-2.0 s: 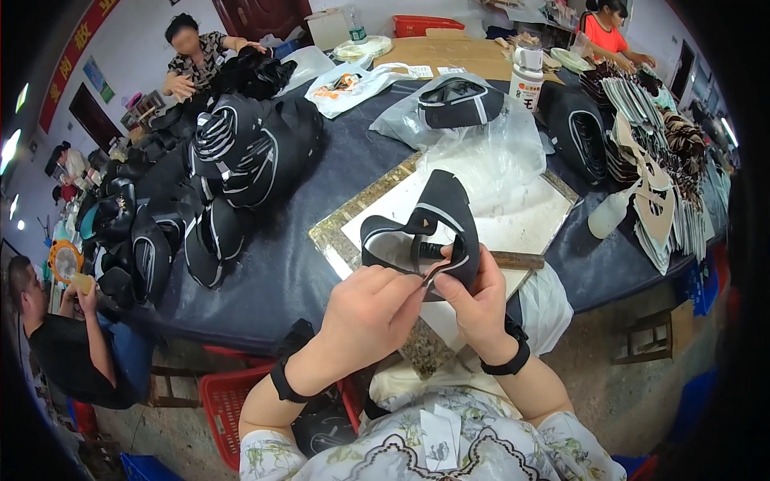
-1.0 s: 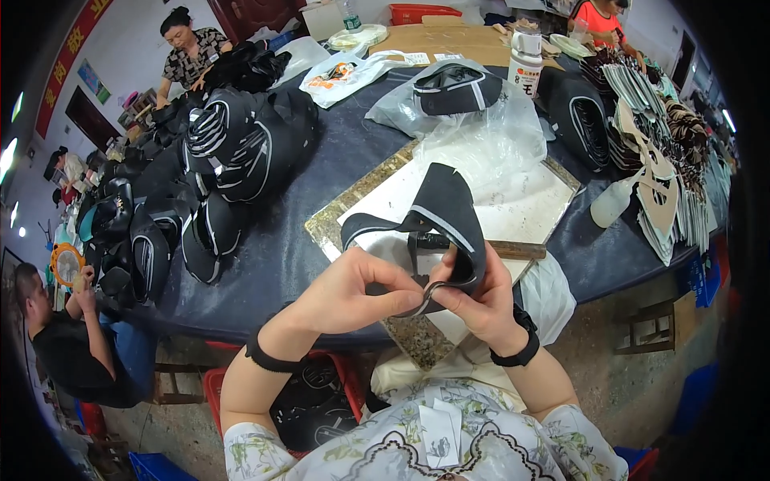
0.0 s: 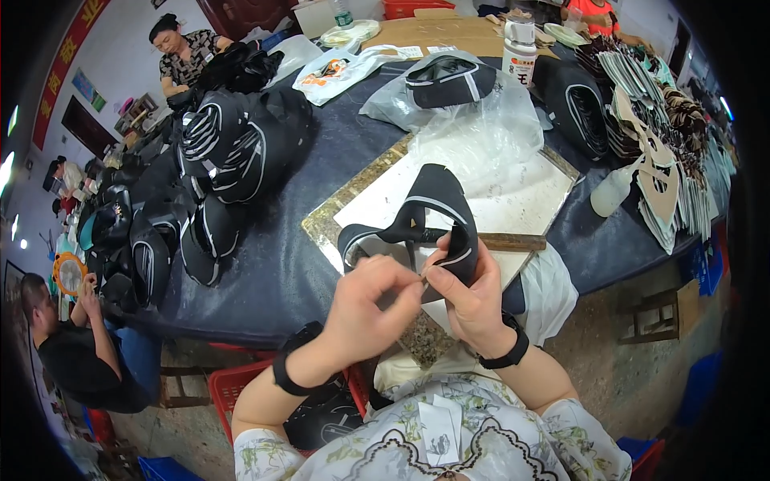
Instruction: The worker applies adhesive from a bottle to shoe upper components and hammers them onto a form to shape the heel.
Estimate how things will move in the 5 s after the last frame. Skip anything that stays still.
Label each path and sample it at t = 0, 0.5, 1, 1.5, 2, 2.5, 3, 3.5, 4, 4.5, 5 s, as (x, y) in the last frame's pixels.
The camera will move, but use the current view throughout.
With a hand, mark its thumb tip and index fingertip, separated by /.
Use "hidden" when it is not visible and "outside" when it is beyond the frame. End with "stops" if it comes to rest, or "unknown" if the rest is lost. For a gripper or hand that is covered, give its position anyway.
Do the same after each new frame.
black shoe upper with grey trim: (421, 221) (424, 226) (422, 226) (418, 224) (424, 220) (431, 251) (425, 210) (409, 199) (402, 235) (414, 235) (428, 240)
translucent glue squeeze bottle: (612, 191) (612, 191) (612, 191) (612, 191) (612, 191) (608, 177) (498, 243) (454, 258) (536, 216) (642, 139) (585, 181)
left hand: (419, 289)/(414, 286) (414, 289)/(414, 295) (425, 284)/(422, 291) (425, 275)/(411, 277) (426, 234)/(431, 240) (455, 318)/(458, 265) (444, 255)/(441, 211) (415, 270)/(399, 223) (387, 226)/(381, 205) (405, 238)/(409, 215) (421, 249)/(421, 216)
right hand: (430, 271)/(440, 241) (439, 262)/(443, 233) (434, 268)/(442, 240) (429, 260)/(442, 232) (556, 225)/(578, 197) (589, 188)/(616, 175) (489, 284)/(520, 218) (464, 295)/(478, 216) (574, 239)/(567, 178) (655, 156)/(667, 102) (615, 198)/(623, 119)

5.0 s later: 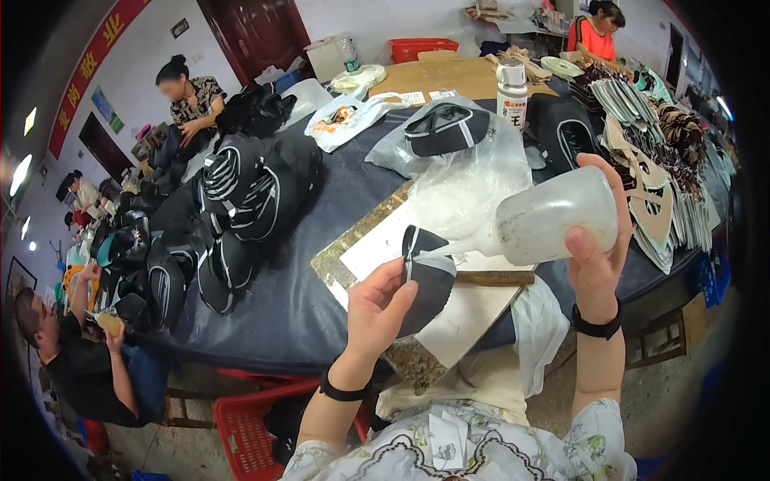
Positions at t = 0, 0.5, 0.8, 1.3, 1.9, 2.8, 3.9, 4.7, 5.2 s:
black shoe upper with grey trim: (422, 278) (422, 279) (425, 280) (426, 279) (373, 263) (355, 165) stops
translucent glue squeeze bottle: (547, 220) (541, 228) (534, 243) (537, 240) (600, 194) (590, 235) (561, 236) (541, 271) (542, 283)
black shoe upper with grey trim: hidden hidden hidden (230, 168) (230, 168) (230, 168) (246, 172) (383, 272) (383, 269)
left hand: (413, 286)/(414, 257) (411, 290)/(410, 257) (413, 291)/(414, 256) (414, 287)/(417, 254) (361, 228)/(358, 194) (401, 170)/(407, 144) (237, 139)/(226, 119) (430, 296)/(431, 259) (432, 290)/(430, 257)
right hand: (574, 232)/(588, 157) (555, 246)/(580, 164) (545, 260)/(576, 171) (547, 262)/(575, 182) (628, 211)/(621, 180) (607, 246)/(582, 228) (594, 244)/(569, 225) (562, 285)/(579, 239) (547, 313)/(588, 250)

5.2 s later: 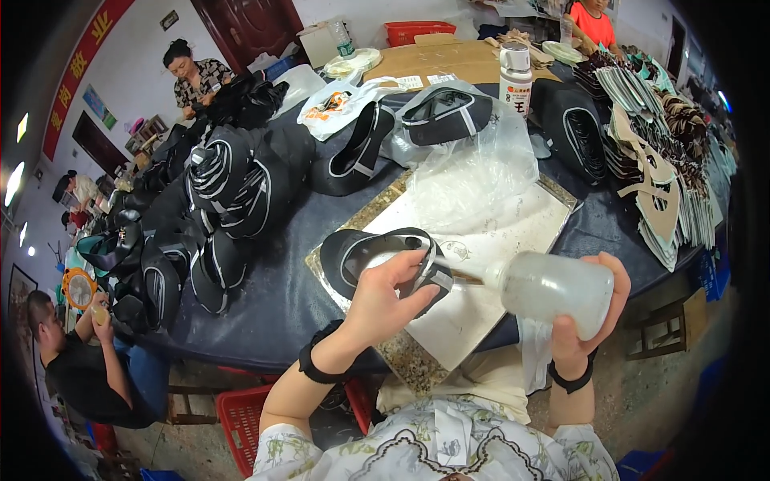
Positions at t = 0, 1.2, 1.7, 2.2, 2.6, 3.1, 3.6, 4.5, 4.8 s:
translucent glue squeeze bottle: (551, 291) (608, 268) (595, 256) (587, 260) (573, 266) (572, 270) (556, 274) (551, 313) (539, 330)
black shoe upper with grey trim: (380, 267) (305, 95) (329, 127) stops
black shoe upper with grey trim: (220, 166) (220, 166) (216, 167) (149, 117) (383, 252) (395, 261) stops
left hand: (433, 292)/(430, 256) (332, 94)/(333, 62) (228, 206)/(215, 193) (160, 98)/(150, 108) (435, 283)/(441, 256) (420, 293)/(443, 256) (423, 284)/(444, 254) (425, 283)/(438, 258) (428, 281)/(435, 253)
right hand: (555, 324)/(599, 255) (628, 281)/(612, 260) (616, 266)/(598, 245) (612, 265)/(594, 247) (607, 267)/(586, 248) (604, 274)/(578, 255) (581, 288)/(565, 271) (568, 336)/(594, 291) (537, 364)/(583, 313)

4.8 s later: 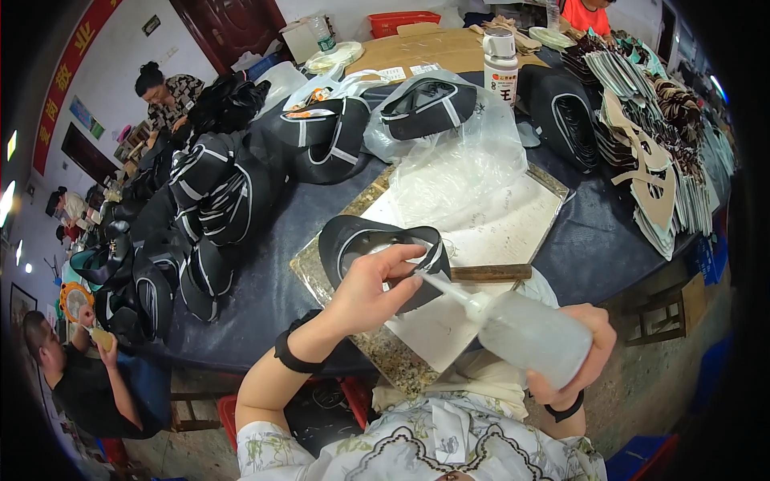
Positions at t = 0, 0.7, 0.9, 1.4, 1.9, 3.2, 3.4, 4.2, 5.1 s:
translucent glue squeeze bottle: (529, 333) (571, 260) (541, 306) (544, 301) (574, 274) (577, 267) (563, 256) (535, 296) (582, 257)
black shoe upper with grey trim: (380, 261) (376, 262) (376, 260) (376, 262) (300, 187) (305, 97) stops
black shoe upper with grey trim: (201, 170) (201, 170) (201, 170) (201, 170) (201, 170) (159, 146) (227, 192) (363, 271) (363, 266)
left hand: (413, 282)/(420, 253) (406, 285)/(420, 258) (405, 283)/(417, 257) (403, 288)/(420, 258) (313, 183)/(326, 146) (166, 151)/(155, 160) (249, 173)/(229, 176) (398, 313)/(404, 275) (394, 312)/(394, 277)
right hand: (528, 368)/(576, 315) (598, 276)/(568, 260) (563, 332)/(581, 279) (557, 328)/(584, 274) (596, 302)/(604, 259) (609, 273)/(591, 257) (595, 270)/(578, 247) (568, 317)/(569, 265) (616, 283)/(593, 253)

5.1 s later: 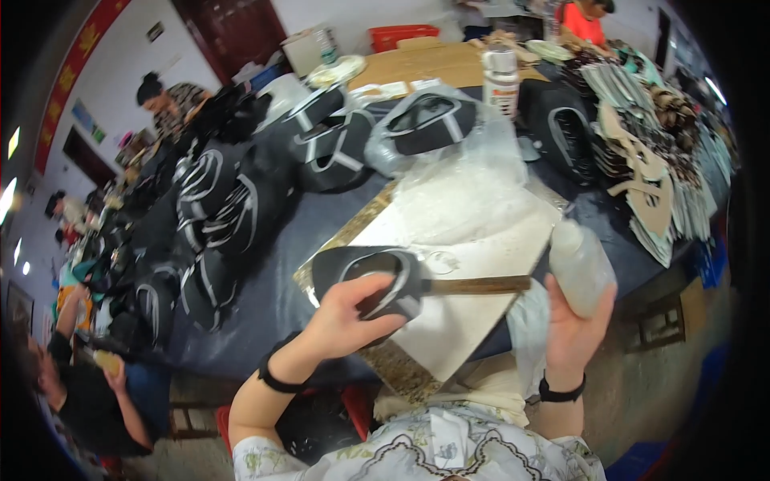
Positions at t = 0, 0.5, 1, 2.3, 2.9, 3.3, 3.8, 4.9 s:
translucent glue squeeze bottle: (580, 267) (592, 253) (561, 270) (572, 226) (617, 246) (604, 241) (600, 246) (598, 244)
black shoe upper with grey trim: (367, 279) (369, 278) (383, 201) (376, 141) (337, 133) stops
black shoe upper with grey trim: (206, 180) (206, 180) (206, 180) (206, 180) (206, 180) (206, 175) (180, 191) (406, 298)
left hand: (398, 323)/(398, 289) (373, 293)/(373, 258) (386, 222)/(397, 182) (365, 151)/(372, 114) (319, 198)/(318, 174) (211, 208)/(206, 192) (204, 192)/(204, 189) (385, 368)/(386, 346)
right hand: (613, 291)/(590, 263) (607, 279)/(587, 259) (590, 288)/(585, 257) (598, 249)/(591, 224) (607, 253)/(609, 241) (588, 256)/(611, 243) (602, 264)/(611, 254) (417, 373)/(407, 350)

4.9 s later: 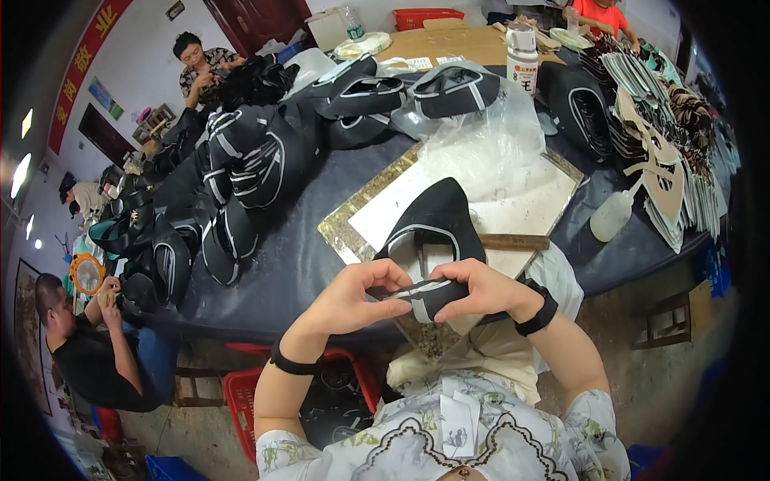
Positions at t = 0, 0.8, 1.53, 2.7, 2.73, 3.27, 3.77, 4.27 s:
black shoe upper with grey trim: (431, 244) (418, 238) (427, 255) (449, 283) (447, 284) (469, 266) (435, 257) (419, 276)
left hand: (408, 311)/(409, 290) (410, 299)/(411, 298) (408, 319)/(415, 316) (438, 334)/(445, 329) (436, 334)/(445, 329) (465, 302)/(467, 299) (432, 307)/(437, 301) (396, 328)/(398, 322)
right hand: (439, 321)/(429, 298) (448, 294)/(448, 285) (440, 315)/(440, 306) (462, 326)/(455, 323) (460, 328)/(453, 326) (493, 296)/(478, 291) (464, 299)/(445, 296) (441, 322)/(423, 313)

